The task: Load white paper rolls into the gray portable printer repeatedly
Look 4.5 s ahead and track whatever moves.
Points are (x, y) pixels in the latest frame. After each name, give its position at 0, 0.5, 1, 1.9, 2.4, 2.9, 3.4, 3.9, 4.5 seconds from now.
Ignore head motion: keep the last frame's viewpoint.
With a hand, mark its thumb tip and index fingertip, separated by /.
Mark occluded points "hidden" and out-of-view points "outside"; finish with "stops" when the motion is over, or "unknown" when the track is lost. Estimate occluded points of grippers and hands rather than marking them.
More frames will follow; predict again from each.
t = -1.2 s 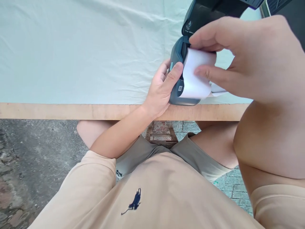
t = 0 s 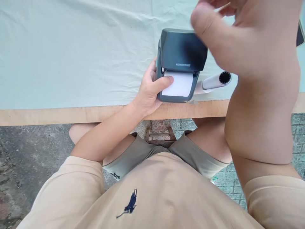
white paper roll with small core: (179, 83) (176, 88) (175, 89) (180, 66) (191, 63) (238, 43) (232, 47) stops
white paper roll with large black core: (216, 81) (216, 81) (216, 81) (216, 81) (216, 81) (216, 81) (217, 80) (201, 85) (189, 59)
left hand: (172, 73)/(172, 61) (167, 61)/(173, 59) (153, 53)/(170, 47) (157, 53)/(174, 51) (159, 53)/(175, 54) (157, 50)/(175, 53) (157, 51)/(175, 54) (158, 51)/(174, 54) (158, 49)/(175, 52)
right hand: (197, 12)/(183, 9) (177, 70)/(176, 39) (183, 65)/(174, 40) (193, 61)/(186, 53) (201, 68)/(195, 65) (227, 58)/(244, 38) (214, 90)/(219, 79) (201, 93)/(201, 62) (187, 68)/(193, 50)

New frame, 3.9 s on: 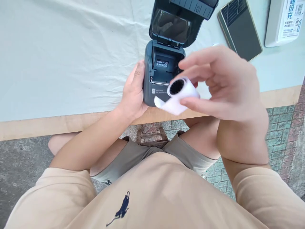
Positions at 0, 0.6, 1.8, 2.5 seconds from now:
white paper roll with large black core: (181, 94) (170, 68) (167, 76) (160, 94)
left hand: (142, 58)/(157, 62) (141, 57)/(158, 59) (165, 87)/(159, 65) (146, 61)/(161, 65)
right hand: (183, 99)/(179, 74) (170, 75)/(173, 60) unknown

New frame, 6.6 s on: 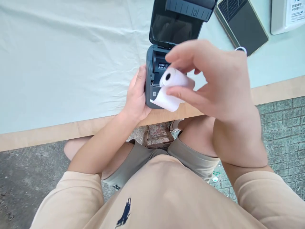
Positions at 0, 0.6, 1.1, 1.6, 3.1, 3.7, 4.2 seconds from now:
gray portable printer: (165, 76) (166, 77) (165, 76) (167, 79) (167, 78) (171, 79) (161, 74)
white paper roll with small core: (176, 82) (171, 70) (168, 71) (168, 79) (163, 98) (173, 81) (232, 35)
right hand: (173, 84)/(168, 62) (176, 62)/(176, 55) (174, 80)/(171, 70) (201, 57)/(200, 29) (172, 100)/(176, 44) (172, 83)/(170, 70) (215, 50)/(214, 27)

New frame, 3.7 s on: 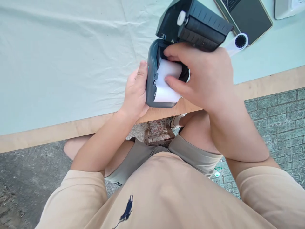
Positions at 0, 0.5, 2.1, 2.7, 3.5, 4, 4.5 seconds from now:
gray portable printer: (167, 73) (156, 68) hidden (161, 68) (158, 69) (164, 72) (161, 71)
white paper roll with small core: (169, 74) (230, 14) (188, 57) stops
white paper roll with large black core: (235, 45) hidden (178, 94) (168, 63) (159, 68) (164, 92) (160, 91)
left hand: (143, 56)/(157, 70) (133, 53)/(153, 54) unknown
right hand: (169, 76)/(165, 62) (212, 33)/(210, 7) (180, 107)/(176, 66) (163, 71)/(171, 54) (165, 90)/(167, 74) (195, 60)/(183, 49) (164, 75)/(169, 52)

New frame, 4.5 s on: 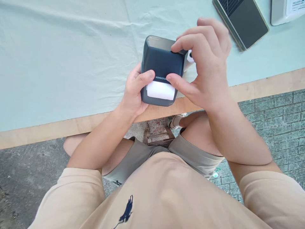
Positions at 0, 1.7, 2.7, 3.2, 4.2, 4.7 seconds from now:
white paper roll with small core: (189, 58) (189, 58) (168, 98) (172, 69) (166, 71) (161, 91)
white paper roll with large black core: (161, 90) (224, 49) (224, 57) stops
left hand: (155, 66)/(160, 67) (137, 51)/(156, 56) (141, 54)/(158, 60) (144, 54)/(160, 58) (158, 70)/(161, 64) (137, 49)/(157, 65)
right hand: (166, 74)/(170, 53) (223, 61)/(230, 40) (173, 104)/(172, 86) (170, 69)/(162, 58) (214, 26)/(203, 2) (157, 75)/(171, 43)

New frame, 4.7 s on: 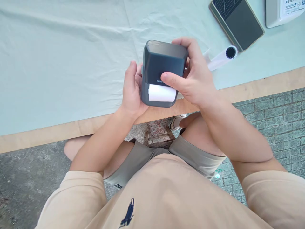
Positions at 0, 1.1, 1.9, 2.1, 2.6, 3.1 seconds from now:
white paper roll with small core: (162, 93) (168, 71) (219, 30) (229, 21) (212, 38) (212, 38)
white paper roll with large black core: (223, 58) (223, 58) (223, 58) (223, 58) (223, 58) (177, 98)
left hand: (138, 53)/(158, 67) (146, 60)/(156, 67) (144, 60)/(156, 70) (143, 59)/(157, 70) (146, 60)/(155, 70) (148, 61)/(159, 67)
right hand: (158, 77)/(171, 47) (169, 75)/(170, 72) unknown

